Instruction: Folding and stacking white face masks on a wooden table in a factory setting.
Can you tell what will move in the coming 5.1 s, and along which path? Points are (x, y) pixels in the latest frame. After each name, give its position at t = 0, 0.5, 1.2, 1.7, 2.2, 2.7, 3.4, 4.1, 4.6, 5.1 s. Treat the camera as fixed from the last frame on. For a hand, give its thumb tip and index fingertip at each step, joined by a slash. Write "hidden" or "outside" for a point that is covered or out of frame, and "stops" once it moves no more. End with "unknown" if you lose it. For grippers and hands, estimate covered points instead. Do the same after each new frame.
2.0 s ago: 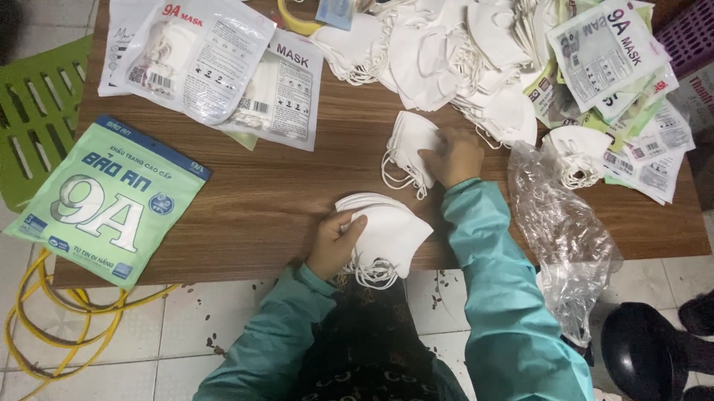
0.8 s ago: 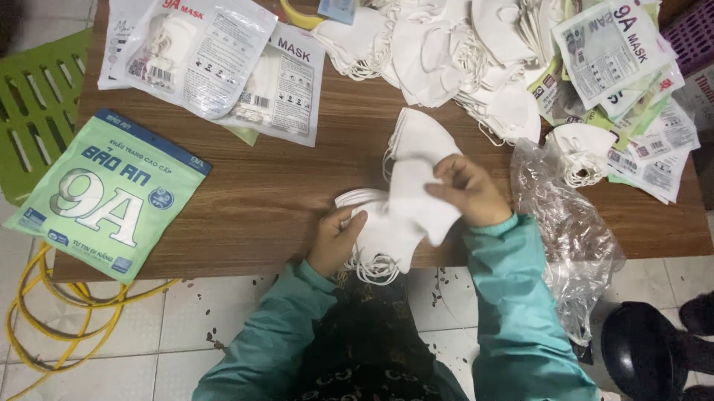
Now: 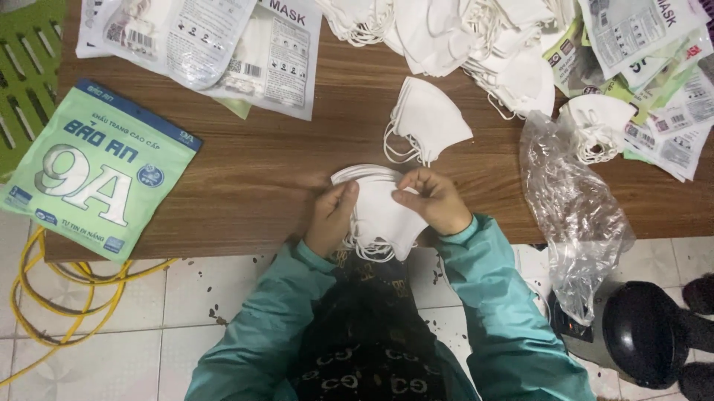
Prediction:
white folded mask: (432, 117) (432, 117) (427, 117) (431, 160) (390, 214) stops
white folded mask: hidden hidden hidden (412, 118) (412, 118) (412, 118) (412, 118) (412, 118) (408, 128) (426, 155)
left hand: (354, 183)/(369, 184) (365, 192)/(368, 183) (363, 193)/(366, 184) (361, 190)/(367, 184) (360, 188)/(367, 184) (367, 191)/(368, 178) (366, 193)/(368, 179) (359, 188)/(364, 177) (357, 191)/(368, 179) (361, 196)/(371, 187)
right hand: (393, 195)/(398, 185) (434, 120)/(453, 101) (429, 130)/(452, 101) (457, 138)/(456, 135) (403, 191)/(402, 191) (434, 127)/(448, 114) (430, 127)/(436, 113) (438, 131)/(442, 119) (445, 128)/(449, 125) (472, 137)/(476, 135)

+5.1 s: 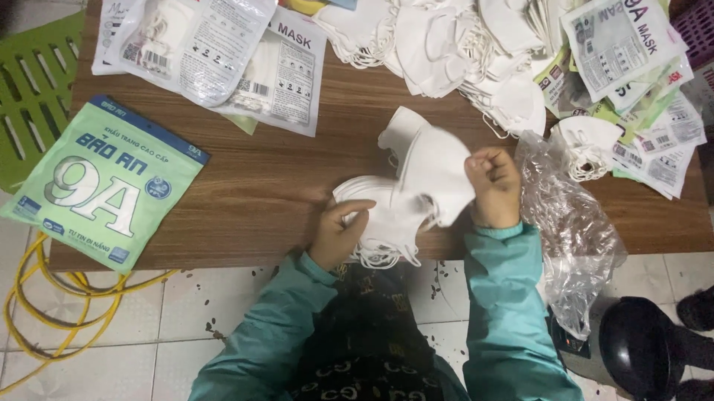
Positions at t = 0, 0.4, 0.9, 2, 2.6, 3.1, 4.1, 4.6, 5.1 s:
small bunch of white masks: hidden hidden hidden (376, 210) (379, 222) (349, 216) (372, 226) (371, 223) (362, 228)
white folded mask: (436, 173) (396, 227) (404, 229) (478, 232) (423, 224) (373, 216) hidden hidden hidden
white folded mask: (403, 130) (403, 130) (403, 130) (403, 130) (403, 130) (414, 137) (378, 226) (397, 225) (365, 228)
left hand: (364, 211)/(374, 202) (359, 204)/(369, 196) (357, 201)/(365, 199) (335, 197)/(349, 196) (352, 212)/(363, 195) (316, 195)/(324, 186) (322, 205)/(347, 199) (315, 204)/(338, 198) (334, 209)/(344, 199)
right hand: (471, 155)/(475, 154) (416, 203)/(417, 196) (412, 220)/(429, 209) (471, 213)/(473, 208) (412, 215)/(412, 208) (423, 151)/(448, 129) (399, 212)/(403, 192) (416, 206)/(432, 181) (384, 208)/(391, 195)

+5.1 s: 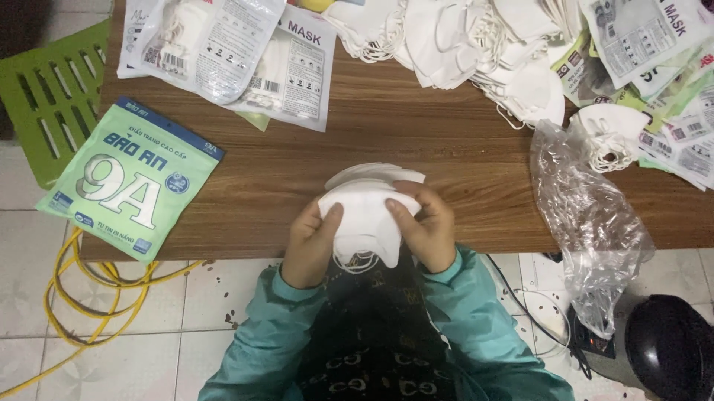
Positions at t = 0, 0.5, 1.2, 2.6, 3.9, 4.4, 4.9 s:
thick stack of white masks: (375, 177) (383, 185) (465, 133) stops
small bunch of white masks: (367, 221) (304, 194) (360, 203) (358, 202) (392, 165) (389, 178) (392, 177)
white folded mask: hidden hidden hidden hidden (459, 137) (422, 169) (399, 178)
left hand: (338, 201)/(349, 192) (285, 191)/(291, 182) (333, 197)/(334, 179) (330, 193)/(331, 183) (364, 147)/(369, 138) (365, 154)/(373, 145) (368, 152)/(376, 147)
right hand: (390, 200)/(396, 188) (362, 230)/(358, 210) (399, 291)/(417, 306) (333, 367)/(330, 342) (461, 134)/(470, 112) (420, 142)/(421, 135) (414, 139)/(412, 134)

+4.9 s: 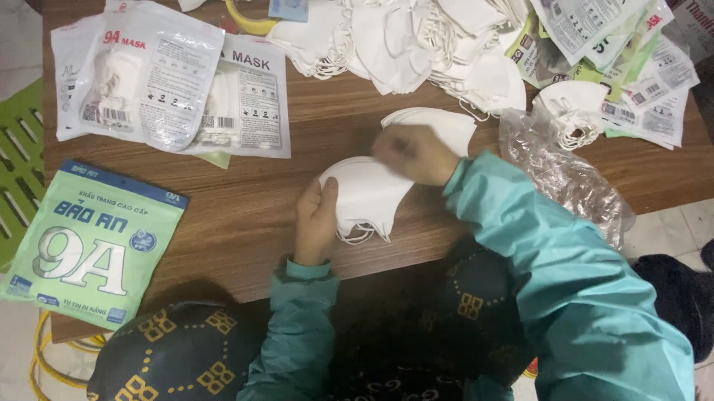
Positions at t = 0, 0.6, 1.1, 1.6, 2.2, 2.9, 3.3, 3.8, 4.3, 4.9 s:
small bunch of white masks: (360, 196) (356, 194) (343, 193) (348, 196) (356, 201) (354, 205) (348, 202) (364, 211) (356, 202) (355, 201)
white folded mask: (368, 196) (362, 194) (347, 193) hidden hidden hidden hidden hidden hidden hidden
white folded mask: (437, 131) (437, 131) (398, 153) (375, 189) (364, 198) (357, 204) (354, 194) (375, 212) (362, 204) (360, 203)
left hand: (331, 177)/(340, 168) (319, 178)/(330, 171) (307, 180)/(315, 171) (316, 179)/(329, 171) (314, 178)/(335, 170) (322, 180)/(340, 172) (316, 181)/(332, 173) (348, 192)/(347, 179) (336, 197)/(309, 163) (331, 195)/(339, 181)
right hand: (376, 153)/(374, 148) (426, 137)/(432, 113) (399, 131)/(400, 121) (367, 162)/(367, 157) (361, 169)/(362, 166) (349, 182)/(346, 166) (364, 166)/(364, 154) (357, 187)/(355, 168) (416, 147)/(428, 113) (423, 124)/(419, 115)

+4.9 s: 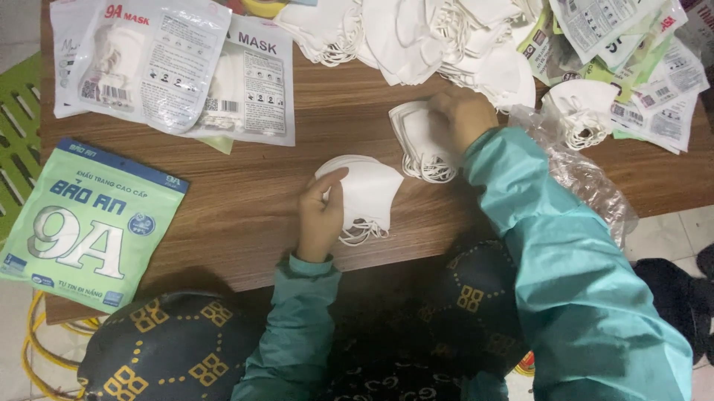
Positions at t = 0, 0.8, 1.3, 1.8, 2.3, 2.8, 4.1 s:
white folded mask: (432, 133) (382, 198) (372, 197) (367, 192) (361, 192) hidden hidden
white folded mask: hidden (434, 133) (434, 133) (434, 133) (429, 135) (393, 184) (378, 192)
left hand: (336, 184)/(346, 171) (356, 183)/(361, 178) (345, 179)/(352, 175) (330, 178)/(334, 162) (327, 175)/(336, 163) (316, 174)/(334, 163) (327, 174)/(349, 173)
right hand: (432, 117)/(428, 108) (366, 156)/(363, 155) (420, 138)/(428, 107) (435, 123)/(435, 114) (433, 112)/(430, 101) (385, 150)/(388, 140) (368, 157)/(368, 152)

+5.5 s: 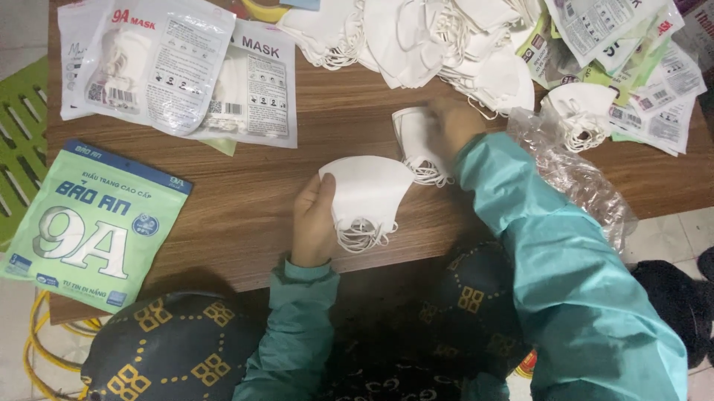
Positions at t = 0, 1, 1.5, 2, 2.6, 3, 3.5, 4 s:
white folded mask: (431, 136) (379, 193) (373, 193) (370, 194) hidden hidden hidden hidden
white folded mask: hidden (438, 134) (438, 134) (432, 131) (382, 193) (375, 195) stops
right hand: (429, 125)/(427, 112) (372, 153)/(368, 149) (419, 136)/(428, 113) (436, 106)/(429, 91) (372, 168)/(375, 163) (381, 141)/(378, 142) (423, 138)/(431, 112) (428, 129)/(432, 111)

